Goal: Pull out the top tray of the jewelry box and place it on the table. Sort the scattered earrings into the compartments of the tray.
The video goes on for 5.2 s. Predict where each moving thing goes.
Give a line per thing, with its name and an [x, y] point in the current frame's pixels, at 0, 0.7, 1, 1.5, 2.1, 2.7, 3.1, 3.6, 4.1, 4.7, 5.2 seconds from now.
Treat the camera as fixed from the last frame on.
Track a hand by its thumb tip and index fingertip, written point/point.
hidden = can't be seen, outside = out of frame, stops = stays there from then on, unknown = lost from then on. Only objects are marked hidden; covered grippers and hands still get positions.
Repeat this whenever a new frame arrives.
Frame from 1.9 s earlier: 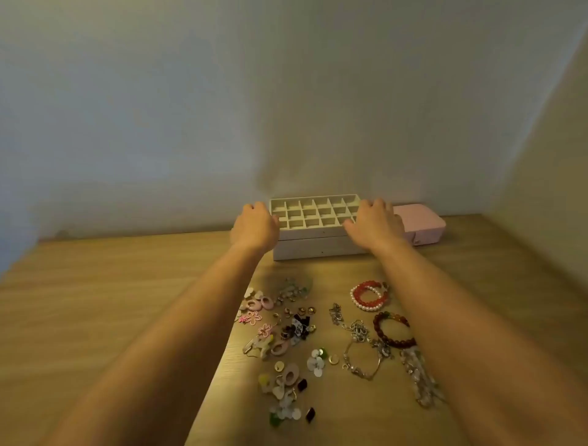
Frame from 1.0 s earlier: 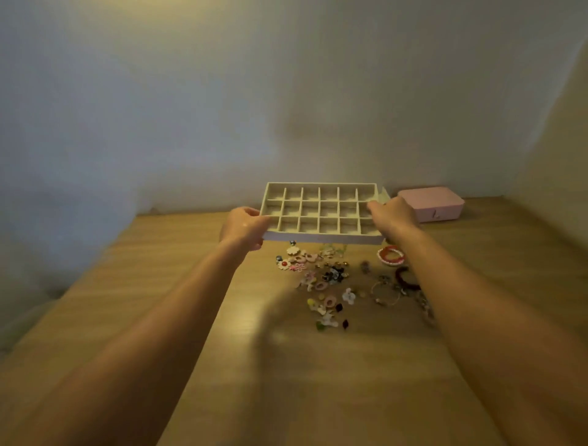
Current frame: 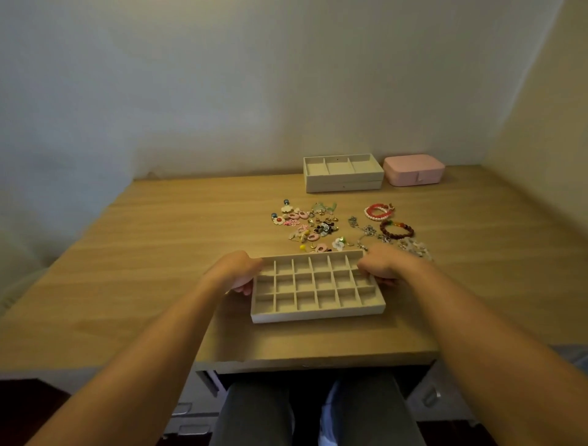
pink hoop earring with cream heart: [322, 247] [322, 247] [312, 241] [309, 220] [306, 206] [300, 208] [291, 220] [270, 226] [268, 249] [267, 257] [268, 259]
left hand: [259, 264]/[253, 287] [308, 232]/[299, 239] [307, 230]/[300, 239] [295, 215]/[295, 215] [303, 212]/[301, 205] [298, 209]/[299, 206] [293, 214]/[292, 210] [269, 236]/[268, 222] [268, 253]/[262, 247] [267, 254]/[271, 251] [259, 254]/[269, 257]
right hand: [365, 269]/[366, 273] [319, 231]/[313, 233] [311, 243]/[316, 240] [310, 219]/[312, 217] [310, 208]/[310, 202] [310, 205]/[306, 204] [292, 212]/[292, 207] [267, 221]/[267, 215] [271, 242]/[272, 242] [266, 250]/[268, 250] [264, 250]/[266, 251]

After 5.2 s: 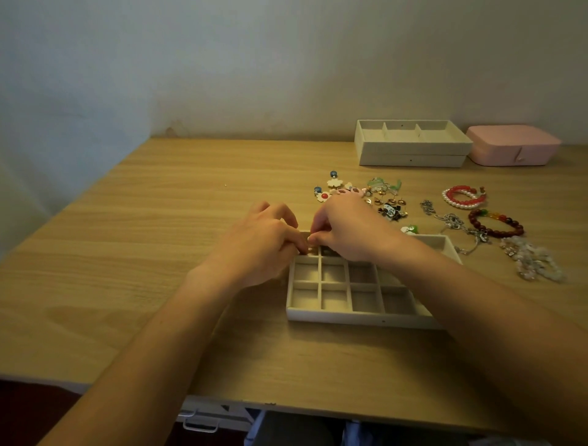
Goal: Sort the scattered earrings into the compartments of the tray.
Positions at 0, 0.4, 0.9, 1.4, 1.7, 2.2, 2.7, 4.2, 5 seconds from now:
pink hoop earring with cream heart: [375, 220] [375, 220] [375, 220] [375, 220] [375, 220] [375, 220] [368, 223] [363, 185] [309, 239]
left hand: [300, 241]/[313, 246] [299, 241]/[312, 247] [295, 242]/[312, 250] [291, 238]/[309, 246] [287, 228]/[302, 224] [355, 208]/[365, 207] [357, 193]/[367, 192] [358, 178]/[362, 164] [302, 233]/[305, 225]
right hand: [306, 235]/[309, 237] [306, 233]/[309, 235] [311, 232]/[308, 237] [312, 230]/[315, 238] [308, 229]/[319, 236] [375, 209]/[368, 207] [371, 220]/[367, 221] [372, 195]/[361, 186] [311, 242]/[311, 242]

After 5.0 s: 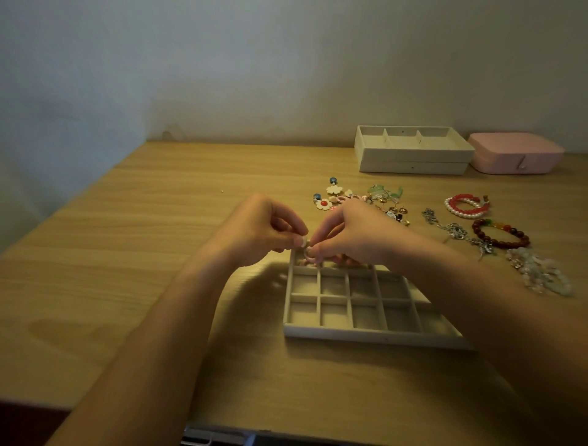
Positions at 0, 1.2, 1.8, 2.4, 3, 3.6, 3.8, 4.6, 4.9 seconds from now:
pink looped bow earring: [360, 217] [360, 217] [360, 217] [360, 217] [360, 217] [359, 217] [358, 213] [367, 196] [366, 197]
left hand: [301, 243]/[304, 235] [303, 245]/[307, 244] [303, 239]/[301, 237] [304, 240]/[301, 238] [322, 199]/[317, 209] [358, 220]/[361, 212] [354, 215]/[355, 208] [359, 189]/[367, 181] [360, 191]/[360, 179]
right hand: [310, 253]/[310, 253] [314, 253]/[303, 257] [317, 257]/[302, 264] [323, 242]/[305, 246] [407, 195]/[392, 197] [377, 196]/[367, 197] [382, 195]/[371, 195] [375, 192]/[376, 180] [374, 205]/[364, 190]

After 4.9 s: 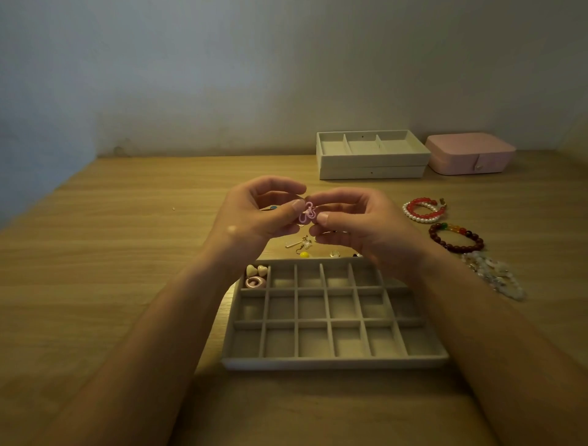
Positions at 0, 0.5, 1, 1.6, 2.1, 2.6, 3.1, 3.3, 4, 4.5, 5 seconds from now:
pink looped bow earring: [308, 212] [312, 208] [320, 208] [292, 266] [285, 273] [285, 275] stops
left hand: [302, 206]/[303, 192] [305, 210]/[304, 197] [310, 223]/[321, 210] [293, 260]/[296, 258] [283, 271]/[288, 269] [277, 268]/[292, 271] [272, 278]/[290, 281] [272, 279]/[288, 283] [281, 264]/[284, 279] [274, 214]/[283, 214] [262, 191]/[274, 191]
right hand: [319, 219]/[308, 204] [327, 208]/[322, 202] [328, 198]/[324, 187] [300, 257]/[300, 254] [285, 262]/[285, 263] [286, 258]/[288, 264] [287, 261]/[287, 256] [291, 261]/[289, 255] [284, 266]/[297, 270] [308, 208]/[302, 207] [293, 226]/[307, 214]

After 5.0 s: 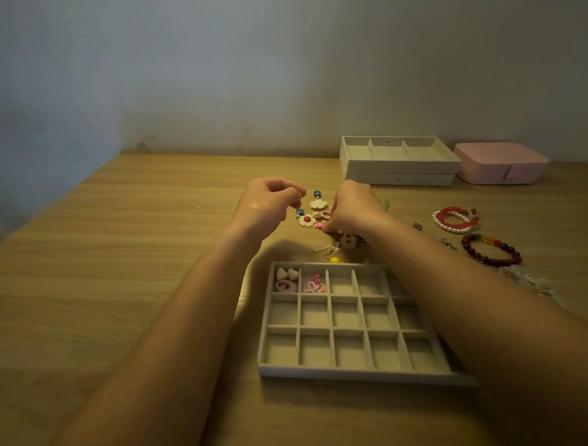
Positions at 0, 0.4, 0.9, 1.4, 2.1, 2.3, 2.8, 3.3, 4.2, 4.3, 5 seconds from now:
pink looped bow earring: [322, 225] [319, 222] [335, 211] [335, 215] [319, 256] [318, 272] [315, 278] stops
left hand: [294, 193]/[307, 194] [301, 209]/[303, 193] [322, 206]/[320, 197] [333, 215]/[333, 213] [306, 252]/[307, 237] [309, 260]/[309, 242] [310, 269]/[312, 241] [306, 269]/[309, 237] [310, 263]/[316, 247] [313, 259]/[318, 243] [321, 273]/[307, 256]
right hand: [319, 229]/[333, 218] [313, 219]/[317, 221] [338, 208]/[340, 199] [337, 216]/[333, 206] [318, 252]/[315, 253] [319, 262]/[320, 266] [314, 272]/[314, 275] [322, 270]/[314, 272] [326, 274]/[307, 283] [330, 264]/[310, 273] [322, 275]/[304, 281]

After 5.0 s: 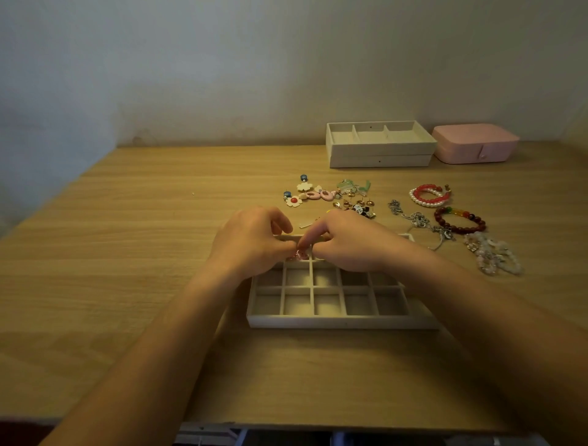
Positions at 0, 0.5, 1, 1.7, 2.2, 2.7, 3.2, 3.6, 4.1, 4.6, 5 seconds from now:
pink hoop earring with cream heart: [311, 195] [311, 195] [311, 195] [306, 192] [304, 191] [341, 166] [349, 178] [350, 184] [331, 235] [331, 245] [331, 246]
left hand: [304, 244]/[292, 230] [289, 218]/[286, 213] [290, 182]/[298, 181] [281, 173]/[287, 170] [283, 175]/[290, 171] [340, 177]/[337, 163] [338, 193]/[340, 184] [337, 198]/[332, 188] [323, 247]/[321, 238] [324, 254]/[325, 251] [320, 250]/[335, 254]
right hand: [305, 245]/[290, 251] [322, 208]/[306, 214] [305, 193]/[304, 187] [311, 201]/[315, 202] [301, 193]/[305, 193] [337, 166]/[332, 172] [342, 182]/[341, 186] [344, 187]/[351, 180] [324, 233]/[317, 228] [324, 244]/[324, 238] [322, 240]/[318, 238]

